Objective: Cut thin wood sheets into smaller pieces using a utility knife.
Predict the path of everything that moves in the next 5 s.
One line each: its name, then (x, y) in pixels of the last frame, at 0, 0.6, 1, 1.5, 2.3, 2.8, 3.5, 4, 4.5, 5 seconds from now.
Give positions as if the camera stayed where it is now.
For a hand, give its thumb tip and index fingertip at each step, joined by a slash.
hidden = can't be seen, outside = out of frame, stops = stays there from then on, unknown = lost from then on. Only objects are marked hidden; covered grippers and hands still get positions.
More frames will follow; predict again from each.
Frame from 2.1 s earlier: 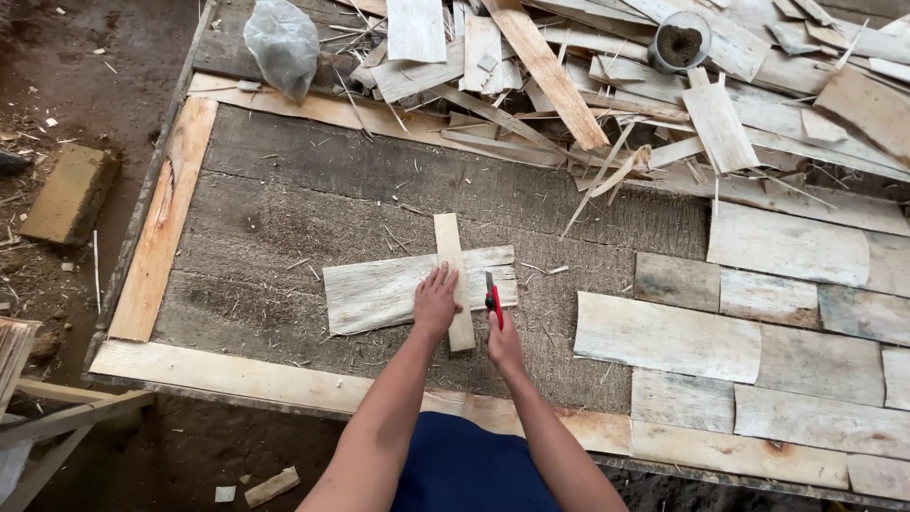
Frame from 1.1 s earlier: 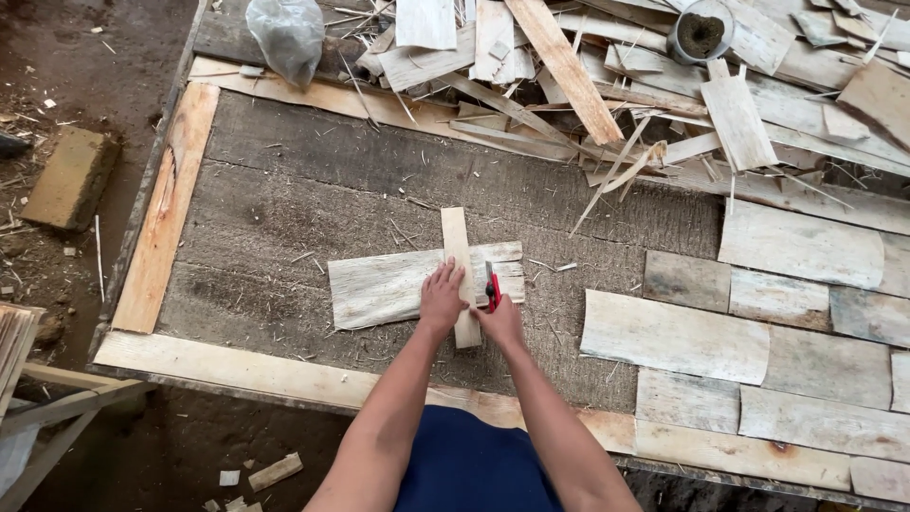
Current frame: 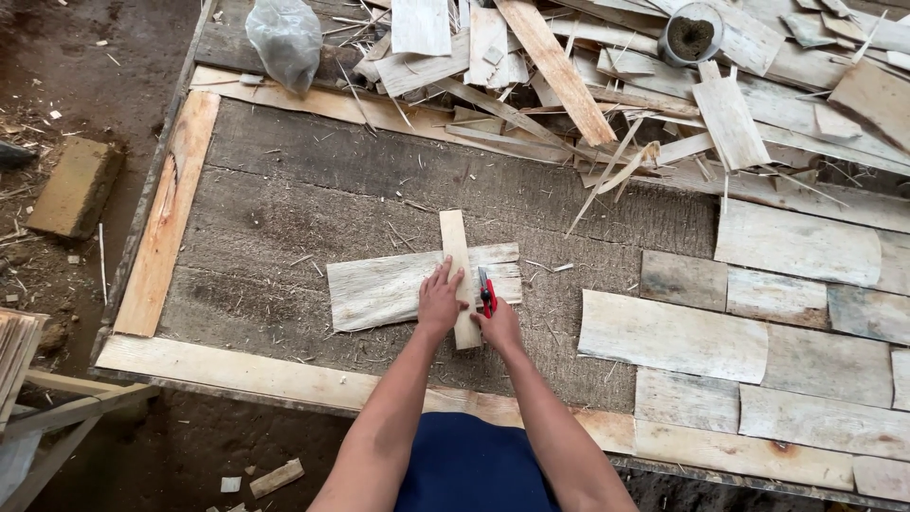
red utility knife: (488, 293) (485, 293) (489, 286) (480, 265) (476, 301) (484, 328) (477, 264) (470, 261) (475, 298) (482, 324)
right hand: (464, 316)/(479, 317) (464, 317)/(480, 315) (471, 300)/(484, 303) (471, 274)/(481, 282) (467, 315)/(476, 324) (474, 334)/(482, 348) (468, 271)/(481, 280) (457, 272)/(472, 279) (469, 303)/(480, 313) (473, 329)/(480, 341)

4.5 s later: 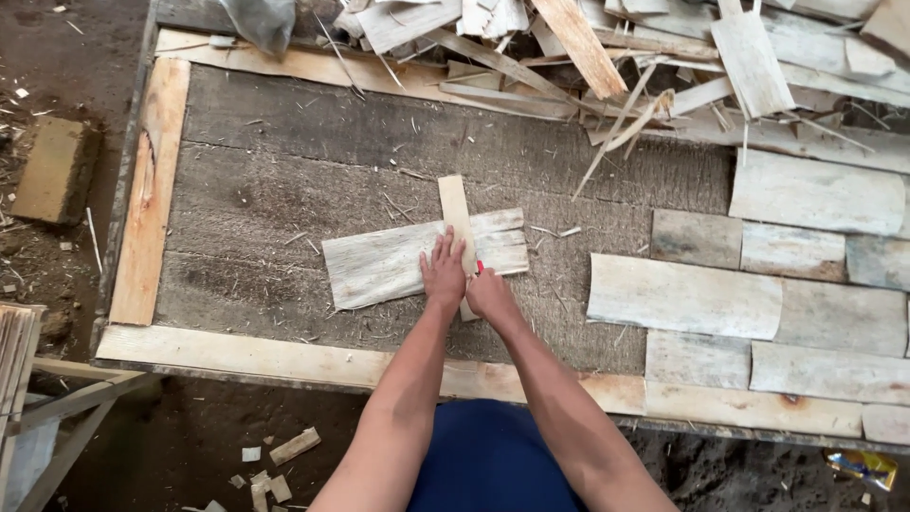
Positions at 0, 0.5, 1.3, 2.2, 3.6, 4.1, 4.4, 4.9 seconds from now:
red utility knife: (479, 269) (489, 298) (475, 230) (480, 260) (551, 248) (554, 273) (543, 299) (566, 352)
wide pale wood veneer sheet: (418, 260) (420, 259) (419, 260) (421, 260) (425, 259) (426, 261) (428, 263) (470, 289)
narrow wooden straightedge strip: (461, 247) (461, 244) (463, 250) (461, 248) (489, 199) (531, 177) stops
left hand: (468, 276)/(463, 243) (467, 276)/(463, 240) (466, 276)/(464, 242) (471, 272)/(465, 245) (462, 274)/(445, 228) (465, 246)/(449, 230) (460, 237)/(444, 232) (508, 266)/(493, 249)
right hand: (473, 275)/(484, 284) (478, 303)/(486, 314) (463, 241)/(479, 249) (466, 272)/(476, 279) (518, 260)/(538, 249) (538, 286)/(551, 281) (550, 280)/(552, 278) (573, 277)/(569, 285)

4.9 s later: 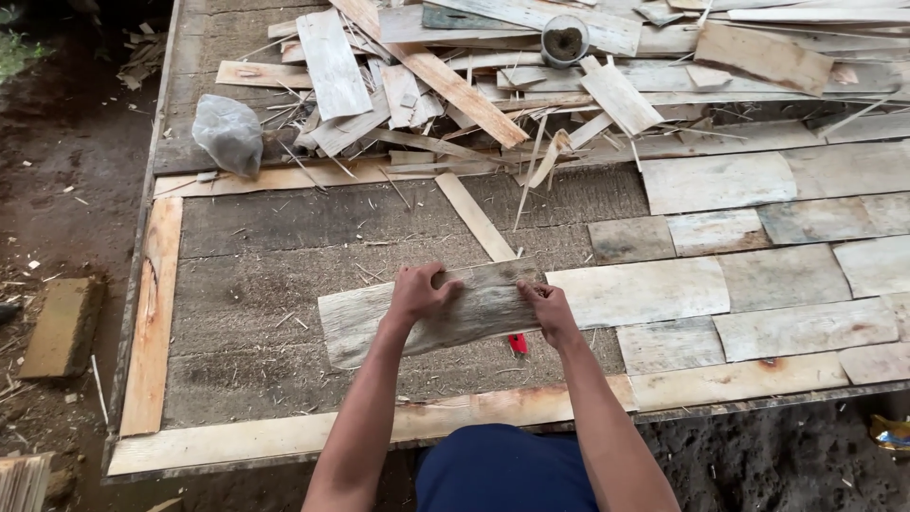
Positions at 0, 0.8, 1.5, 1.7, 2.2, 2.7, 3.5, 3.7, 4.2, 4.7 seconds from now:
red utility knife: (518, 343) (518, 343) (518, 343) (518, 343) (501, 303) (420, 276) (412, 281) (408, 278) (416, 290) (419, 291)
wide pale wood veneer sheet: (431, 311) (428, 313) (410, 321) (405, 329) (387, 319) (381, 315) stops
left hand: (459, 285)/(445, 276) (465, 277)/(446, 278) (457, 290)/(433, 267) (465, 346)/(429, 277) (441, 326)/(403, 274) (428, 317)/(399, 279) (418, 309)/(402, 277) (417, 306)/(402, 275) (416, 307)/(402, 275) (416, 307)/(409, 276)
right hand: (516, 283)/(516, 291) (524, 287)/(518, 295) (499, 283)/(508, 288) (486, 287)/(495, 295) (500, 328)/(509, 315) (420, 295)/(433, 300) (414, 301)/(429, 305) (409, 307)/(427, 306) (418, 310)/(436, 313) (422, 313)/(438, 317)

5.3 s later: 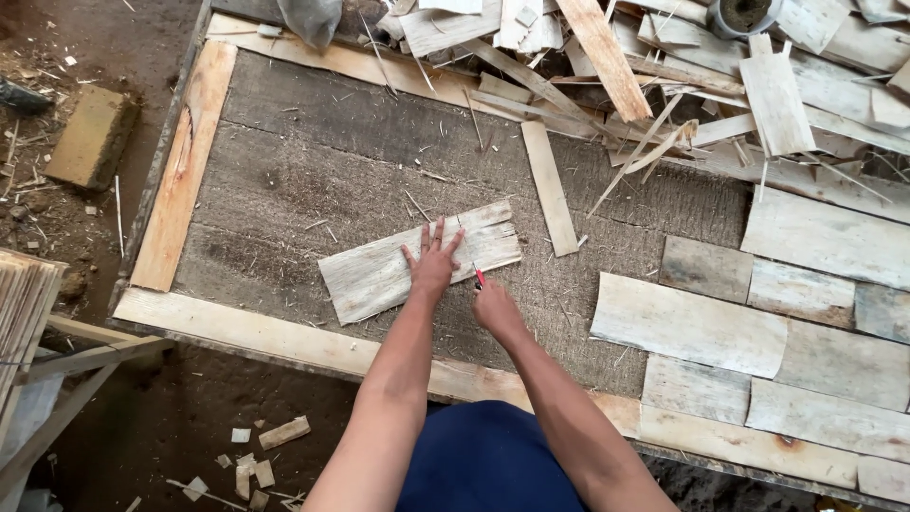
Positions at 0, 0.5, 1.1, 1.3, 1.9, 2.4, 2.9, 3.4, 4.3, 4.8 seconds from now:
red utility knife: (479, 279) (484, 289) (510, 309) (506, 323) (531, 356) stops
wide pale wood veneer sheet: (419, 262) (420, 261) (421, 262) (420, 260) (424, 267) (430, 276) (438, 295) stops
left hand: (458, 267)/(462, 232) (458, 266)/(463, 231) (466, 285)/(464, 243) (462, 266)/(467, 252) (487, 265)/(486, 256) (489, 270)/(483, 263) (492, 273)/(485, 271) (489, 274)/(485, 274) (493, 260)/(493, 261) (488, 254)/(488, 260)
right hand: (471, 296)/(484, 303) (477, 302)/(486, 309) (505, 324)/(519, 319) (511, 304)/(526, 293) (518, 261)/(522, 254) (514, 273)/(521, 267) (513, 270)/(551, 255) (506, 277)/(549, 276) (518, 263)/(532, 254) (523, 262)/(519, 266)

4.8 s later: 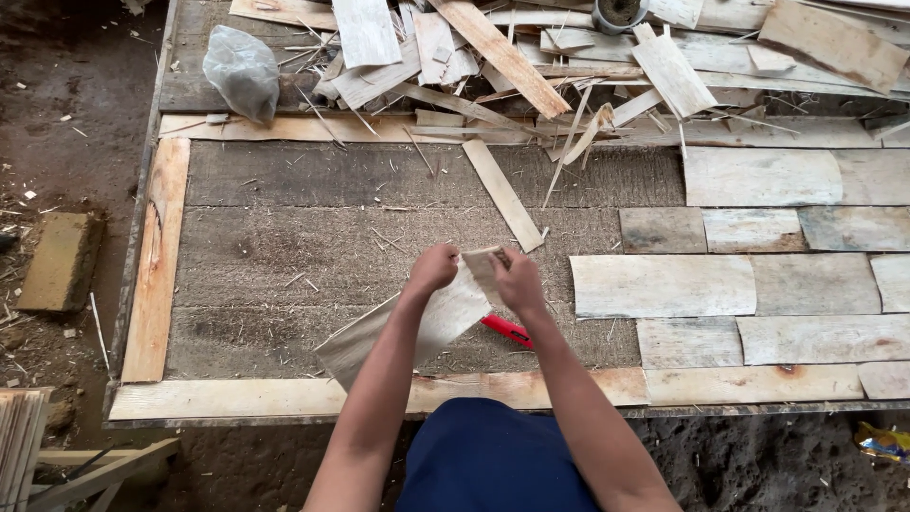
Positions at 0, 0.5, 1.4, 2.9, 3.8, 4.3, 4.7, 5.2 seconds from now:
red utility knife: (506, 329) (506, 329) (506, 329) (506, 329) (457, 247) (440, 237) (432, 237) (430, 235)
wide pale wood veneer sheet: (419, 317) (445, 305) (440, 292) (415, 290) (405, 292) stops
left hand: (459, 262)/(460, 269) (442, 225)/(449, 231) (461, 251)/(456, 248) (413, 266)/(418, 263) (415, 267)/(405, 259) (431, 273)/(428, 246) stops
right hand: (488, 258)/(487, 263) (438, 275)/(438, 241) (468, 267)/(472, 257) (495, 269)/(502, 269) (462, 266)/(464, 276) (442, 259)/(457, 267) (439, 257)/(454, 265) (434, 259)/(447, 268)

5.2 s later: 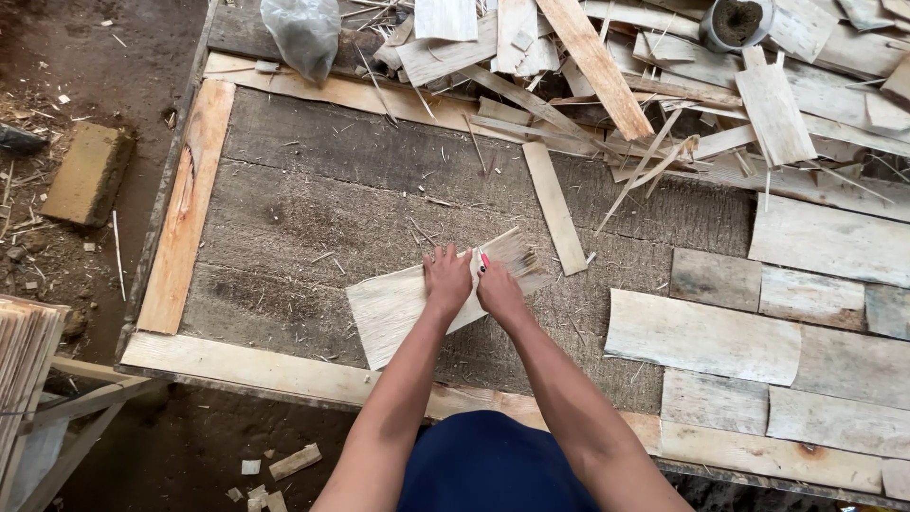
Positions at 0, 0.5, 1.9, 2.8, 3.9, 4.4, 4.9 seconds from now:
red utility knife: (485, 262) (494, 282) (483, 261) (490, 266) (494, 286) (484, 258) (482, 258)
left hand: (469, 278)/(467, 256) (464, 272)/(469, 252) (463, 269)/(468, 257) (464, 270)/(467, 255) (465, 262)/(467, 258) stops
right hand: (475, 272)/(485, 282) (485, 293)/(494, 301) (471, 272)/(483, 280) (481, 274)/(495, 281) (480, 297)/(494, 305) (476, 268)/(488, 277) (474, 268)/(486, 276)

